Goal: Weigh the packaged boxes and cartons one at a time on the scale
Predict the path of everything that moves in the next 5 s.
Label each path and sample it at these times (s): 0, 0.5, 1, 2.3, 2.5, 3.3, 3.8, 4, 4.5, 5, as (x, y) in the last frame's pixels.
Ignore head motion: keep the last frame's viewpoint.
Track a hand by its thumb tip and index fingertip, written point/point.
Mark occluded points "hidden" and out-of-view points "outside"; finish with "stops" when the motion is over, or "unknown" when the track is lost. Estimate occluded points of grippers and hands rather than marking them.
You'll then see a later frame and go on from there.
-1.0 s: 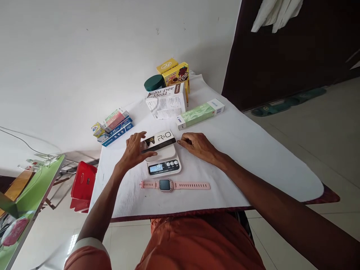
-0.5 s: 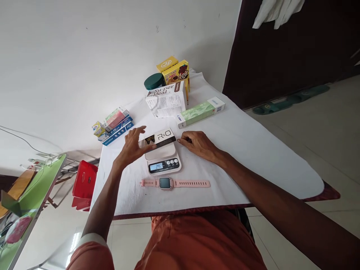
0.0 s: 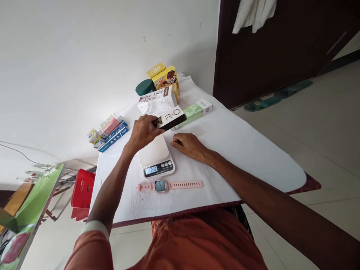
black and white R&O box: (169, 119) (192, 105) (187, 112) stops
long blue toothpaste box: (114, 140) (114, 140) (114, 140) (118, 141) (121, 144) (125, 149) (124, 145) (147, 148) (150, 150) (155, 146)
left hand: (161, 130)/(158, 122) (189, 113)/(182, 109) (158, 121)/(153, 113) (121, 146)/(117, 139) (125, 149)/(120, 142) (123, 162)/(118, 152) (121, 160)/(114, 151) (136, 162)/(132, 150) (135, 156)/(128, 140) (148, 157)/(143, 147)
right hand: (171, 143)/(178, 146) (173, 142)/(178, 147) (171, 144)/(177, 148) (171, 144)/(178, 148) (171, 144)/(178, 148) (171, 146)/(178, 149) (171, 146)/(178, 149) (173, 141)/(178, 145) (177, 138)/(181, 143) (178, 138)/(182, 142)

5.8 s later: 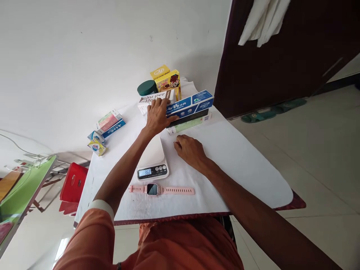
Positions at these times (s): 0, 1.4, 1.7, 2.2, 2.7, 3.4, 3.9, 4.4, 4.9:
yellow and white soap box: (97, 148) (99, 146) (102, 143) (110, 142) (131, 141) (150, 146) (145, 149) (149, 146) (155, 113)
left hand: (182, 117)/(171, 104) (105, 145)/(92, 139) (109, 145)/(97, 137) (116, 145)/(109, 136) (137, 144)/(133, 132) (157, 153)/(157, 132) (136, 139)/(128, 115) (152, 156)/(149, 141) (157, 126)/(152, 110)
right hand: (177, 142)/(177, 147) (175, 146)/(180, 150) (175, 146)/(180, 149) (175, 146)/(179, 150) (175, 145)/(178, 150) (175, 145)/(177, 150) (176, 145)/(178, 150) (169, 151)/(172, 156) (171, 148)/(172, 154)

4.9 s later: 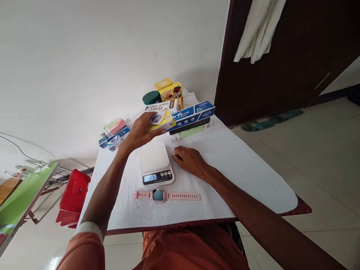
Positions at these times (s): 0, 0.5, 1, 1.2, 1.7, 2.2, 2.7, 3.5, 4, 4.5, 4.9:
yellow and white soap box: (162, 120) (166, 95) (163, 102) stops
pink and white toothpaste box: (116, 127) (116, 127) (116, 127) (116, 127) (118, 127) (120, 126) (140, 149) (154, 151) (169, 143) (203, 134) (198, 136)
left hand: (164, 131)/(158, 117) (166, 106)/(163, 94) (156, 123)/(147, 107) (133, 133)/(125, 122) (115, 135)/(107, 129) (118, 131)/(112, 129) (130, 157)/(126, 149) (141, 153)/(136, 139) (163, 154)/(158, 142) (196, 141)/(190, 135) (141, 140)/(136, 133)
right hand: (175, 154)/(177, 160) (175, 154)/(177, 159) (176, 155)/(179, 160) (175, 155)/(180, 160) (176, 154)/(181, 160) (176, 155)/(181, 160) (176, 154)/(179, 159) (176, 153)/(177, 157) (186, 159)/(188, 165) (192, 166)/(195, 174) (189, 170)/(198, 177)

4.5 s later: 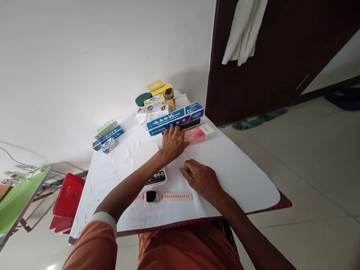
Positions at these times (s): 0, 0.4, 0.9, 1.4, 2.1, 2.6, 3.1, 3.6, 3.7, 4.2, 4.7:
blue and white soap box: (109, 146) (109, 146) (111, 144) (132, 154) (143, 157) (144, 155) (143, 134) (171, 111) stops
left hand: (188, 142)/(182, 135) (135, 142)/(130, 135) (115, 149)/(108, 145) (134, 161)/(127, 151) (133, 158)/(128, 147) (146, 161)/(142, 147) (147, 143)/(140, 131) (176, 119)/(167, 106) (176, 124)/(166, 104) (114, 143)/(106, 137) (110, 131)/(101, 126)
right hand: (184, 167)/(187, 174) (181, 170)/(190, 177) (168, 161)/(173, 166) (168, 161)/(171, 166) (168, 160)/(172, 166) (168, 159)/(171, 164) (168, 159)/(170, 163) (169, 160)/(170, 162) (169, 160)/(170, 162) (170, 160)/(174, 165) (168, 158)/(174, 164)

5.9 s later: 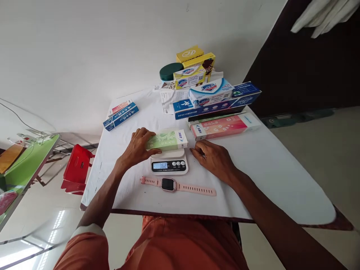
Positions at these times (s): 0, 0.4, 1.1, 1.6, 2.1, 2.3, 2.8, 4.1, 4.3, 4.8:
green and white toothpaste box: (165, 140) (163, 142) (231, 121) stops
blue toothpaste box: (121, 117) (121, 117) (121, 117) (121, 117) (122, 115) (124, 115) (123, 133) (165, 142) (165, 142) (185, 125)
left hand: (162, 151)/(158, 137) (152, 143)/(145, 122) (218, 135)/(212, 114) (204, 124)/(199, 112) (119, 123)/(109, 120) (120, 126)/(113, 123) (120, 145)/(113, 137) (140, 131)/(127, 109) (153, 144)/(147, 124) (169, 139)/(162, 122)
right hand: (195, 148)/(198, 155) (195, 148)/(198, 154) (195, 147)/(193, 148) (195, 148)/(194, 149) (195, 147)/(201, 155) (195, 148)/(201, 155) (194, 148)/(200, 155) (196, 147)/(195, 150) stops

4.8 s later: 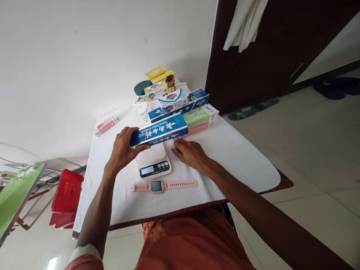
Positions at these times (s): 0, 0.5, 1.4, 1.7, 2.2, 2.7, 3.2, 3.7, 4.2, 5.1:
blue toothpaste box: (159, 130) (190, 113) stops
pink and white toothpaste box: (107, 125) (107, 125) (108, 126) (108, 125) (109, 140) (145, 152) (146, 152) (148, 150) (156, 133) (178, 109)
left hand: (149, 145)/(140, 132) (182, 123)/(175, 110) (110, 133)/(100, 126) (109, 132)/(103, 129) (108, 148)/(104, 146) (138, 162)/(135, 152) (137, 159)/(129, 137) (145, 160)/(141, 145) (150, 146)/(142, 131) (155, 96)/(147, 85)

